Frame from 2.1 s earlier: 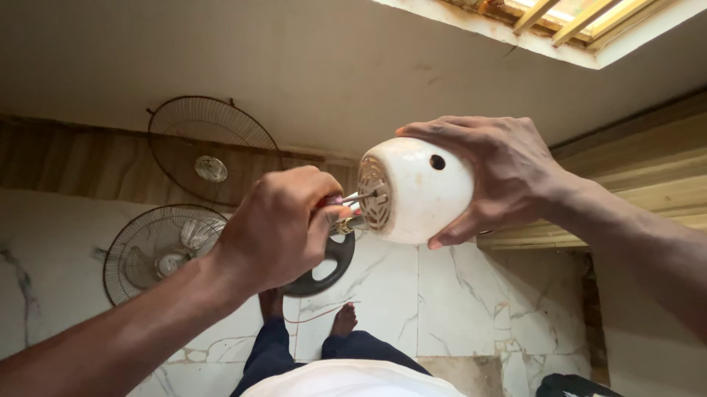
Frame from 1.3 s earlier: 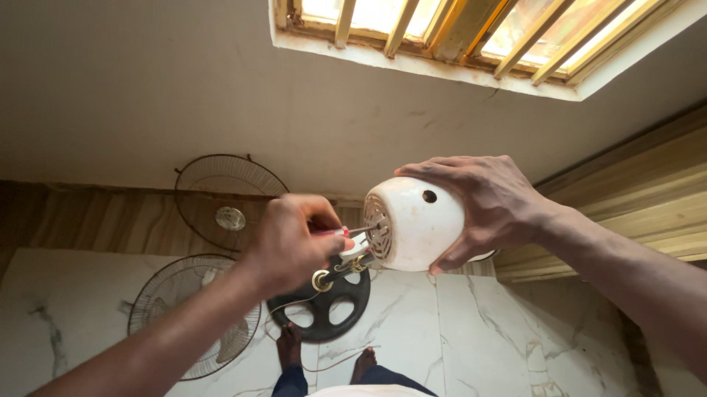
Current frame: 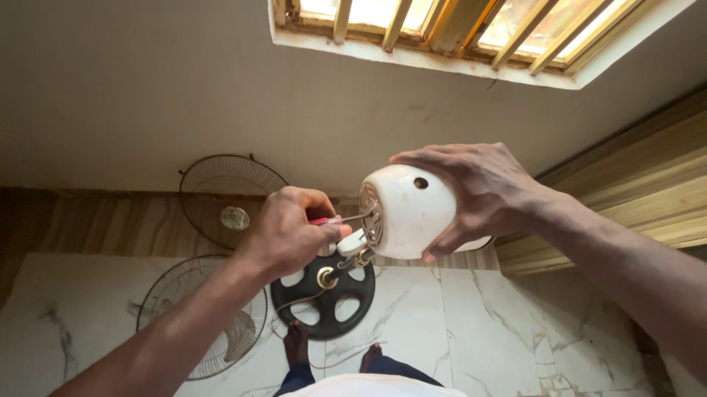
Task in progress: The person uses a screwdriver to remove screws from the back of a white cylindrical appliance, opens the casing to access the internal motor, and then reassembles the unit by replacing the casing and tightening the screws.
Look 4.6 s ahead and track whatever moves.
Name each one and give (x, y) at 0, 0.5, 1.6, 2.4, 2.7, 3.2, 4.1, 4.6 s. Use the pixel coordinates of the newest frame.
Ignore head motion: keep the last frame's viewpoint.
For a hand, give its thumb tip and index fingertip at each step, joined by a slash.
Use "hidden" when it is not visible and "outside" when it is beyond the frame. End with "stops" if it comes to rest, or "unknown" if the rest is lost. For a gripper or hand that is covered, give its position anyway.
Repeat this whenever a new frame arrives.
red-handled screwdriver: (331, 221) (349, 214) (335, 216) (335, 216) (321, 222) (320, 221) (333, 214) (331, 212)
left hand: (345, 223)/(333, 230) (348, 212)/(337, 225) (339, 199)/(331, 224) (340, 217)/(332, 218) (347, 233)/(325, 215) (348, 227)/(326, 215) (328, 212)/(326, 215) (328, 208)/(320, 215)
right hand: (428, 265)/(394, 157) (427, 263)/(395, 159) (420, 262)/(389, 161) (421, 264)/(390, 159) (425, 263)/(389, 160) (424, 261)/(389, 160) (415, 258)/(396, 157) (411, 260)/(397, 158)

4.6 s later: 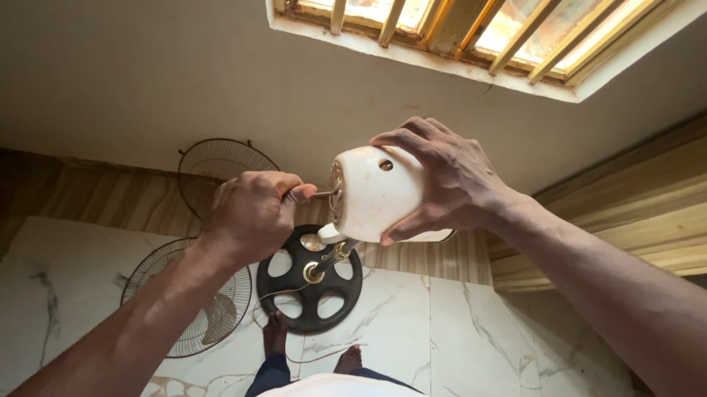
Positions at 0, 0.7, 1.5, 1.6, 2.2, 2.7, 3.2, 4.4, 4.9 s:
red-handled screwdriver: (314, 194) (298, 204) (313, 199) (301, 205) (308, 209) (306, 187) (314, 185) stops
left hand: (309, 190)/(303, 197) (325, 212)/(303, 199) (312, 193)/(307, 210) (333, 214)/(309, 195) (312, 188)/(315, 220) (334, 194)/(335, 200) (334, 192)/(337, 204) (331, 199)/(331, 202) (330, 192)/(331, 199)
right hand: (384, 244)/(378, 144) (386, 248)/(377, 149) (388, 248)/(379, 147) (388, 249)/(379, 147) (386, 248)/(378, 147) (389, 246)/(380, 146) (407, 246)/(374, 147) stops

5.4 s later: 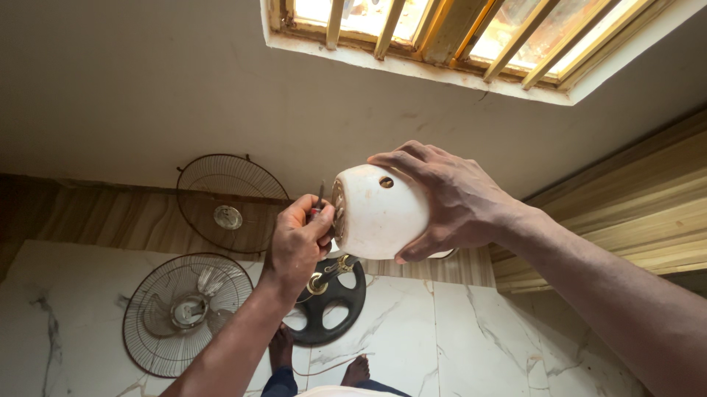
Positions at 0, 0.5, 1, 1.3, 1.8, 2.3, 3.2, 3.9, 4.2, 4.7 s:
red-handled screwdriver: (318, 206) (314, 203) (296, 223) (285, 216) (299, 212) (360, 190) (330, 198) (323, 202) (325, 200) (370, 199)
white motor casing: (381, 212) (380, 211) (381, 213) (383, 212) (385, 214) (399, 211) (375, 214) (373, 215) (375, 221) (385, 221)
small metal screw: hidden (333, 210) (319, 201) (305, 193) hidden hidden hidden hidden hidden hidden
left hand: (332, 204)/(332, 220) (324, 204)/(328, 216) (299, 193)/(314, 206) (285, 189)/(293, 198) (324, 178)/(323, 188) (375, 242)/(382, 182) (348, 254)/(344, 199) (344, 257)/(343, 200) (351, 248)/(344, 206) (374, 215)/(374, 202)
right hand: (406, 259)/(373, 160) (405, 260)/(370, 160) (405, 262)/(371, 159) (403, 262)/(369, 157) (397, 267)/(385, 151) (399, 205)/(403, 155) (435, 165)/(408, 158) (484, 187)/(474, 178) (464, 238)/(461, 224) (451, 240)/(456, 227)

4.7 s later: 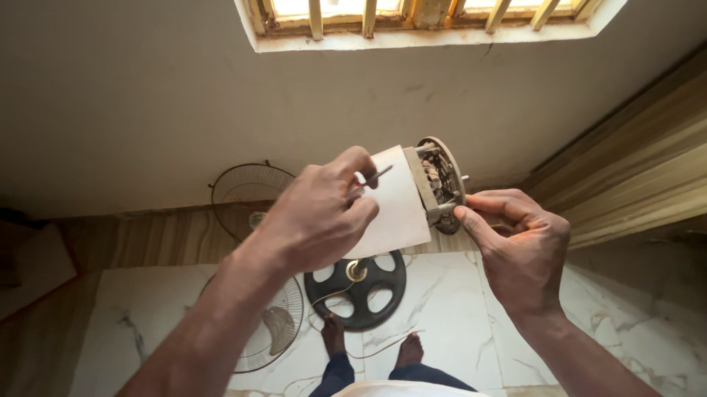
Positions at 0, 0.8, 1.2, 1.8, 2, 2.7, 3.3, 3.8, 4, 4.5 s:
red-handled screwdriver: (362, 184) (403, 192) (400, 194) (398, 205) (400, 209) (398, 215) (394, 212) (398, 211) (400, 205) (386, 194)
white motor casing: (382, 204) (374, 172) (354, 176) (361, 173) (359, 171) (370, 176) (368, 174) (367, 172) (364, 172) (363, 182)
fan motor with round plate and shaft: (437, 185) (427, 188) (424, 182) (417, 182) (415, 180) (436, 168) (434, 168) (431, 169) (429, 173) (422, 187)
small metal screw: hidden hidden hidden hidden hidden (388, 205) (382, 205) (389, 202) (391, 196) (379, 187)
left hand: (368, 201)/(369, 186) (413, 197)/(422, 175) (400, 200)/(401, 180) (406, 209)/(409, 185) (408, 208)/(409, 189) (401, 217)/(398, 205) (397, 216)/(392, 211) (405, 214)/(398, 207) (411, 209)/(399, 198) (406, 194)/(391, 190)
right hand: (461, 210)/(465, 196) (445, 237)/(454, 220) (440, 243)/(454, 214) (432, 225)/(433, 209) (430, 222)/(431, 207) (447, 199)/(450, 192) (444, 198)/(449, 195) (440, 202)/(444, 195) (437, 208)/(440, 200) (443, 190)/(432, 203)

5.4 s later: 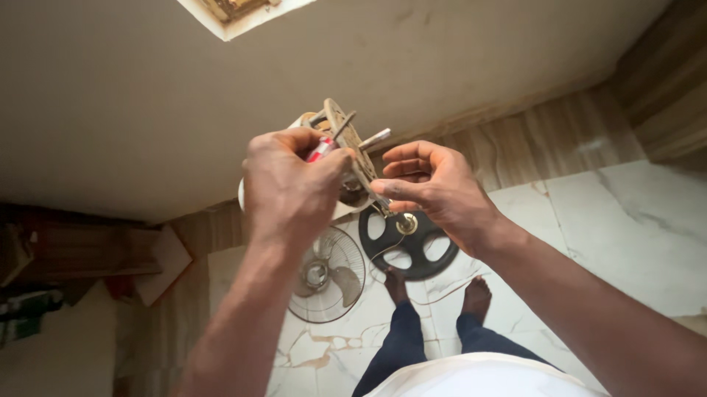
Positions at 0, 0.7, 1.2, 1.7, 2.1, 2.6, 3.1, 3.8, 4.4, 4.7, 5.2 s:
red-handled screwdriver: (325, 147) (316, 167) (310, 177) (289, 203) (346, 203) (401, 186) (431, 161) (420, 140) (428, 152) stops
white motor casing: (285, 143) (300, 155) (285, 171) (285, 171) (285, 171) (285, 171) (285, 171) (296, 179) (294, 173) (295, 158) (293, 158)
fan motor with round plate and shaft: (346, 152) (351, 164) (342, 160) (339, 150) (342, 140) (342, 140) (348, 150) (353, 149) (362, 157) stops
left hand: (339, 152)/(337, 149) (346, 173)/(322, 173) (316, 176)/(318, 184) (294, 207)/(297, 211) (350, 207)/(352, 209) (416, 209)/(392, 207) (300, 209)/(302, 208) (246, 175)/(275, 181) (250, 154)/(271, 155) (254, 124)/(268, 133) (255, 124)/(267, 129)
right hand: (380, 186)/(385, 162) (389, 160)/(385, 152) (371, 195)/(366, 177) (357, 191)/(364, 169) (371, 181)/(366, 198) (412, 150)/(401, 171) (401, 149)/(394, 143) (387, 133)/(389, 137) (394, 145)/(400, 156) (391, 150)/(399, 166) (391, 153)/(400, 164)

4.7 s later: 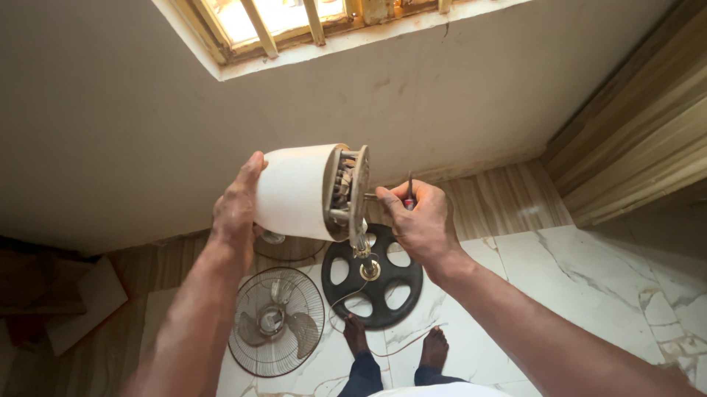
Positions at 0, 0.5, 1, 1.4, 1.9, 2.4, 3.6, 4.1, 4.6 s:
red-handled screwdriver: (410, 201) (412, 199) (405, 179) (388, 209) (357, 224) (360, 224) (369, 231) (355, 228) (360, 238)
fan motor with round plate and shaft: (349, 195) (349, 195) (347, 199) (336, 197) (334, 186) (332, 187) (335, 191) stops
left hand: (257, 159)/(264, 168) (257, 158)/(264, 165) (220, 185)/(224, 173) (310, 195)/(301, 193) (292, 203)/(294, 206) (315, 209)/(311, 216) (324, 234)/(315, 229) (318, 234)/(309, 227) (320, 234)/(307, 229)
right hand: (379, 192)/(385, 207) (380, 194)/(387, 205) (375, 185)/(374, 182) (354, 217)/(355, 213) (350, 230)/(328, 222) (352, 232)/(352, 222) (359, 221)/(353, 230) (341, 229)/(348, 236) (349, 238)/(356, 233)

